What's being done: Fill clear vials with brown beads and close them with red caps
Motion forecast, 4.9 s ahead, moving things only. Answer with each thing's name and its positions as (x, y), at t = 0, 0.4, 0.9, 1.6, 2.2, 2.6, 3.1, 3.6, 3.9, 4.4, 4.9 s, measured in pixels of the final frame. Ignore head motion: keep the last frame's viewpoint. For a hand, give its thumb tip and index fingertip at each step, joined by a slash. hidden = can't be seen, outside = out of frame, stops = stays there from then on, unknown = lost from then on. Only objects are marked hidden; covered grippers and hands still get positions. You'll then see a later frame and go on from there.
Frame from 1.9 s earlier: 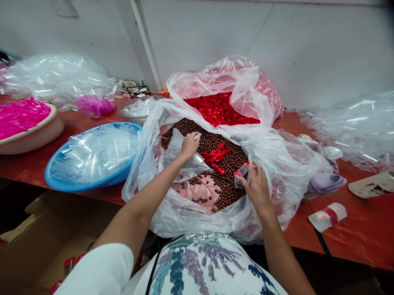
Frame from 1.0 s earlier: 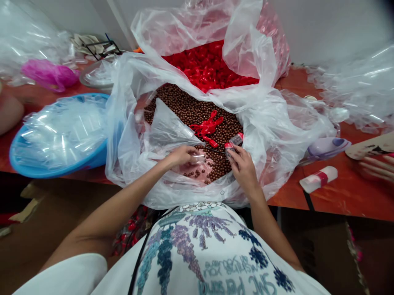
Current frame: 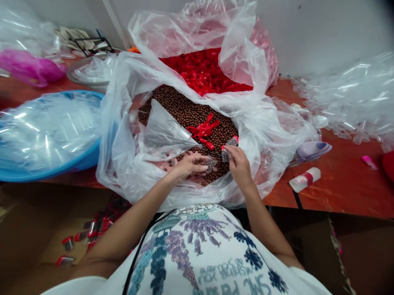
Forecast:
clear plastic vial: (210, 164) (184, 163) (182, 162) (189, 165) (188, 165) (181, 167) (182, 167) (185, 178) (183, 176) (186, 181) (188, 175)
red flip cap: hidden (203, 143) (197, 147) (193, 152) (188, 154) (182, 159) (180, 159) (185, 165) (183, 167) (187, 172) (189, 166)
left hand: (209, 169)/(210, 160) (186, 170)/(186, 159) (183, 169)/(184, 159) (190, 173)/(191, 163) (191, 172)/(190, 162) (190, 171)/(189, 162) (189, 169)/(187, 162) (181, 157)/(190, 157) (182, 159)/(188, 158) (188, 163)/(193, 161) (193, 157)/(199, 157)
right hand: (232, 155)/(223, 147) (207, 147)/(204, 141) (202, 151)/(198, 144) (199, 158)/(196, 150) (194, 164)/(189, 152) (192, 162)/(187, 155) (187, 174)/(184, 157) (183, 186)/(183, 165) (183, 185)/(185, 158) (184, 189)/(184, 167) (227, 145)/(228, 138)

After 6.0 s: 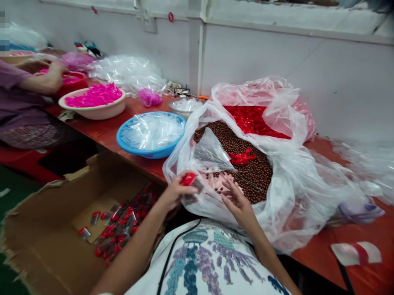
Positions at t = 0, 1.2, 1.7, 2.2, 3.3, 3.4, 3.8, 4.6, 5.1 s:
clear plastic vial: hidden hidden hidden hidden (223, 175) (227, 176) (245, 188) (254, 182) (232, 168)
right hand: (225, 198)/(227, 179) (225, 197)/(218, 191) (226, 198)/(218, 192) (220, 190)/(214, 185) (253, 174)/(257, 164) (260, 180)/(262, 171) (271, 188)/(271, 180) (271, 182)/(270, 177) (242, 167)/(238, 160)

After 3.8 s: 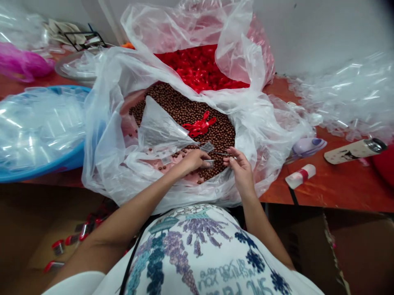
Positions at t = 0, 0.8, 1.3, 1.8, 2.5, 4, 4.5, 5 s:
clear plastic vial: (208, 163) (212, 157) (175, 152) (169, 152) (162, 156) (163, 157) (166, 167) (162, 166)
red flip cap: hidden hidden hidden hidden (190, 131) (167, 147) (166, 156) (167, 155)
left hand: (209, 166)/(211, 161) (213, 161)/(214, 153) (182, 159)/(184, 146) (174, 156)/(176, 145) (167, 155)/(169, 145) (167, 156)/(169, 148) (166, 149)/(175, 144) (163, 149)/(173, 142)
right hand: (232, 158)/(231, 148) (230, 152)/(229, 145) (192, 148)/(185, 141) (201, 136)/(197, 134) (192, 135)/(190, 130) (172, 167)/(168, 146) (172, 175)/(169, 151) (174, 171)/(189, 138)

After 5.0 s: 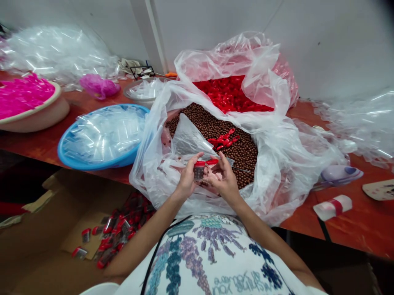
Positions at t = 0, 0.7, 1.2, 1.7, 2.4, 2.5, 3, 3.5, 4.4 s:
clear plastic vial: (199, 172) (204, 178) (208, 183) (222, 165) (243, 144) (239, 145) (242, 138) stops
red flip cap: (203, 163) (207, 169) (208, 174) (224, 157) (249, 142) (249, 140) (245, 134) stops
clear plastic vial: (230, 162) (230, 162) (230, 162) (224, 164) (217, 167) (222, 167) (238, 175) (236, 170) (221, 171)
left hand: (197, 158)/(204, 152) (204, 160)/(212, 161) (204, 164)/(213, 166) unknown
right hand: (205, 179)/(220, 151) (203, 188)/(206, 163) (205, 190)/(207, 169) (219, 172)/(224, 155) (246, 151)/(238, 146) (243, 147)/(235, 142) (239, 147)/(229, 140) (239, 144)/(240, 141) (232, 166)/(227, 163)

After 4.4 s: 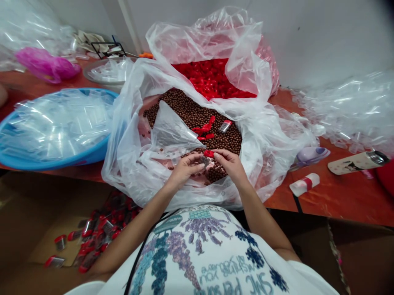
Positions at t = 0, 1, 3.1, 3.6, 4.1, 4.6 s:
clear plastic vial: (205, 161) (202, 171) (226, 136) stops
red flip cap: (209, 153) (202, 163) (219, 133) stops
clear plastic vial: hidden hidden hidden (198, 171) (222, 166) (226, 160)
left hand: (206, 166)/(206, 157) (202, 156)/(206, 154) (172, 153)/(169, 150) (201, 170)/(201, 163) (222, 168)/(224, 164) (225, 164)/(225, 158)
right hand: (215, 155)/(211, 152) (200, 177)/(201, 160) unknown

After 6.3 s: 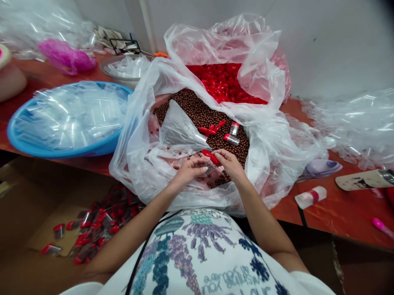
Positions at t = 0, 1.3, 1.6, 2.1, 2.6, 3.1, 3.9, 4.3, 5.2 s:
clear plastic vial: (208, 166) (204, 173) (205, 176) (205, 176) (206, 178) (205, 178) (215, 166) (243, 140) (247, 140)
red flip cap: (211, 157) (203, 162) (206, 166) (205, 167) (206, 169) (206, 169) (216, 157) (239, 136) (242, 136)
clear plastic vial: hidden hidden hidden hidden hidden hidden hidden (157, 136) (190, 161)
left hand: (209, 168)/(211, 162) (195, 149)/(212, 154) (199, 151)/(216, 157) (200, 149)/(216, 157) (191, 152)/(218, 164) (208, 161)/(217, 169) unknown
right hand: (215, 154)/(211, 155) (202, 180)/(205, 162) (201, 183)/(206, 165) (202, 184)/(207, 165) (205, 185)/(208, 167) (204, 186)/(213, 163) (214, 173)/(219, 155) (241, 152)/(247, 137) (226, 167)/(223, 164)

